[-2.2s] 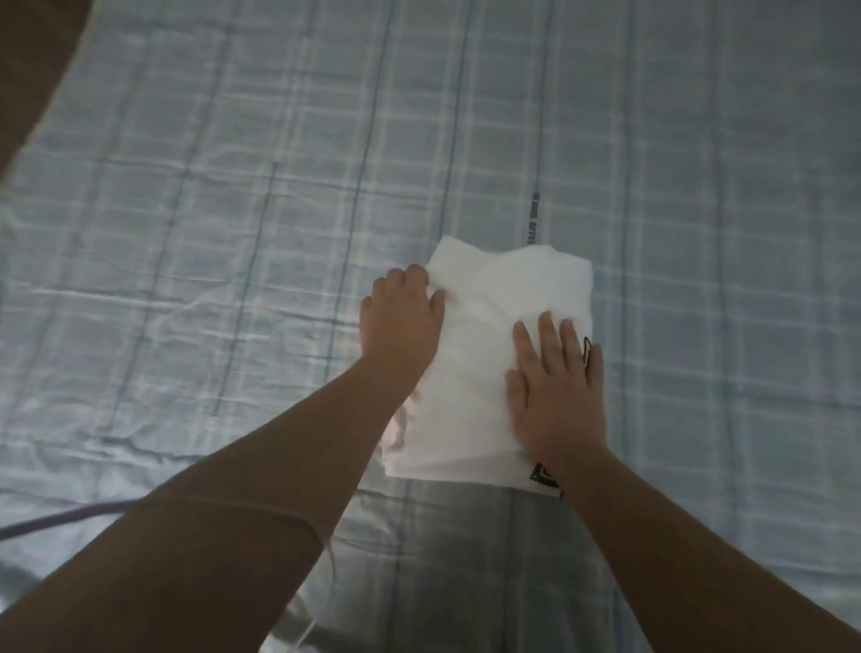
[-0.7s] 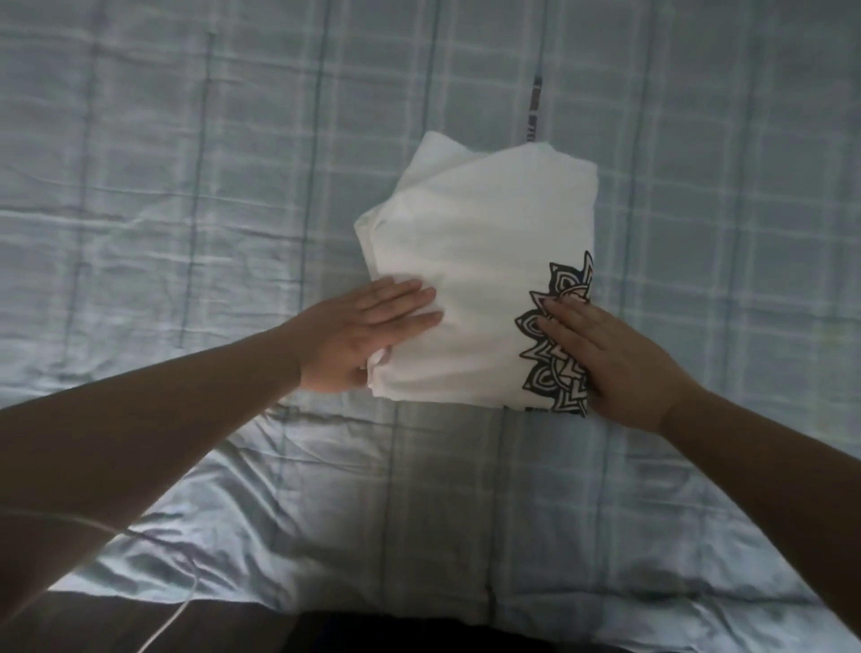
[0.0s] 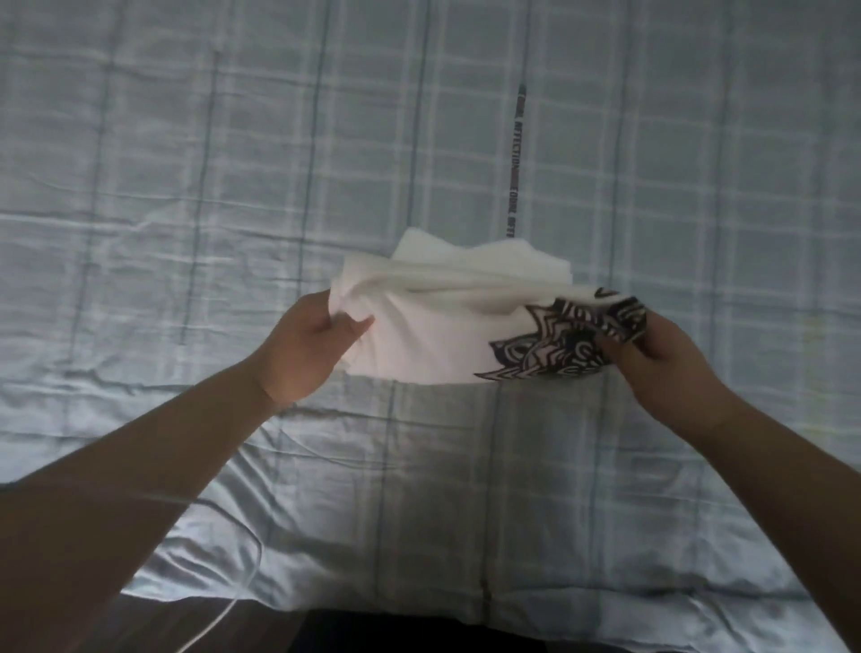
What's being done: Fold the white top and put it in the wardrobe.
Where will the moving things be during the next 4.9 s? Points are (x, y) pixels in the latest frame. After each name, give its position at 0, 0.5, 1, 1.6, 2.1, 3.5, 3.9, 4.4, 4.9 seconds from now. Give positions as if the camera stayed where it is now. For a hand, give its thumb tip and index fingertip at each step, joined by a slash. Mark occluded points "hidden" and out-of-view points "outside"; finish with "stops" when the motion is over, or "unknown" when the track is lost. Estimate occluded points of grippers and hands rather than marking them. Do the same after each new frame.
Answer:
left hand: (372, 310)/(387, 316) (405, 296)/(372, 302) (437, 305)/(406, 266) (473, 326)/(465, 280) (334, 321)/(305, 326) unknown
right hand: (600, 331)/(584, 314) (577, 292)/(567, 340) (621, 291)/(638, 263) (496, 324)/(507, 279) (604, 305)/(618, 283) unknown

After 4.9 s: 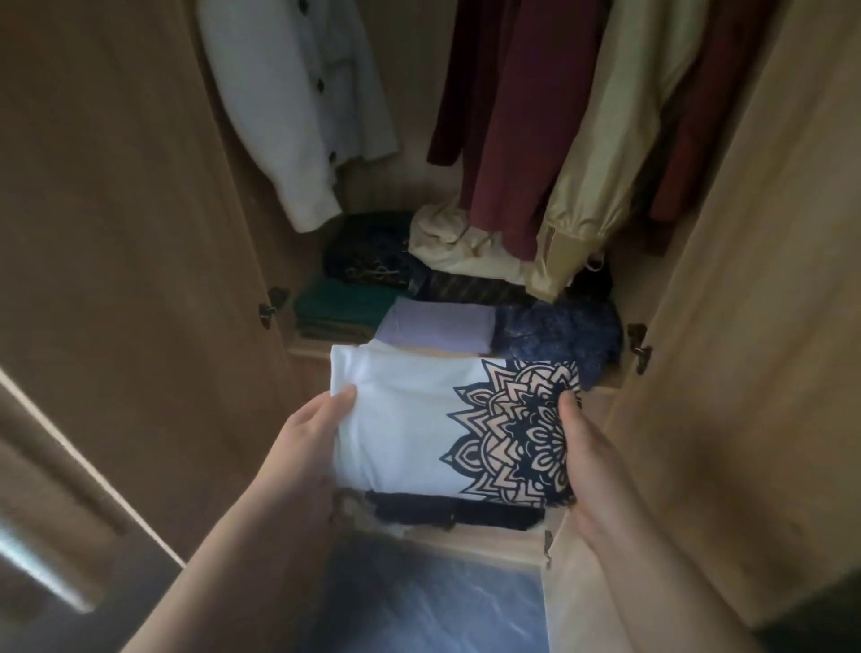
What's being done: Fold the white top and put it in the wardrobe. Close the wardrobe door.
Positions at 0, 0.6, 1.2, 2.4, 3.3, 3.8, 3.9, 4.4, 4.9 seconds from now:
white top with mandala print: (453, 425) (427, 312) (442, 317) (434, 310) stops
wooden wardrobe door: (733, 350) (733, 350) (733, 350) (733, 350) outside (660, 292) (611, 278) (528, 224) (510, 230)
left hand: (353, 387)/(372, 394) (371, 279)/(375, 294) (395, 284)/(384, 296) (502, 347)/(499, 317) (746, 518)/(733, 449) (537, 441)/(528, 390) (491, 411)/(483, 367) (407, 333)/(408, 306) (389, 339)/(389, 312)
right hand: (561, 388)/(530, 398) (483, 297)/(481, 306) (491, 303)/(505, 314) (527, 358)/(544, 332) (853, 570)/(839, 546) (584, 498)/(603, 430) (528, 461)/(545, 398) (436, 355)/(457, 306) (437, 348)/(451, 303)

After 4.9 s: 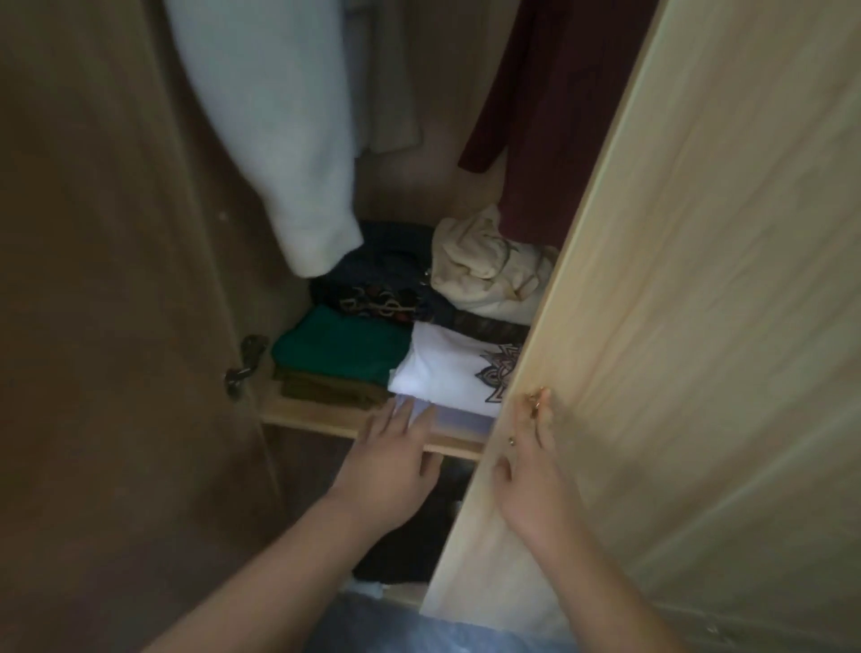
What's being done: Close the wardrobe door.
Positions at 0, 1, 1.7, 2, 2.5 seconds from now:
wooden wardrobe door: (659, 323) outside (779, 494) (754, 328) (679, 297)
wooden wardrobe door: (101, 350) (76, 344) (359, 319) (369, 259) (351, 269)
left hand: (436, 449)/(432, 400) outside (371, 615)/(401, 521) (448, 477)/(470, 406) (449, 433)/(473, 370)
right hand: (502, 462)/(524, 396) outside (430, 630)/(452, 522) (538, 459)/(535, 382) (531, 403)/(530, 338)

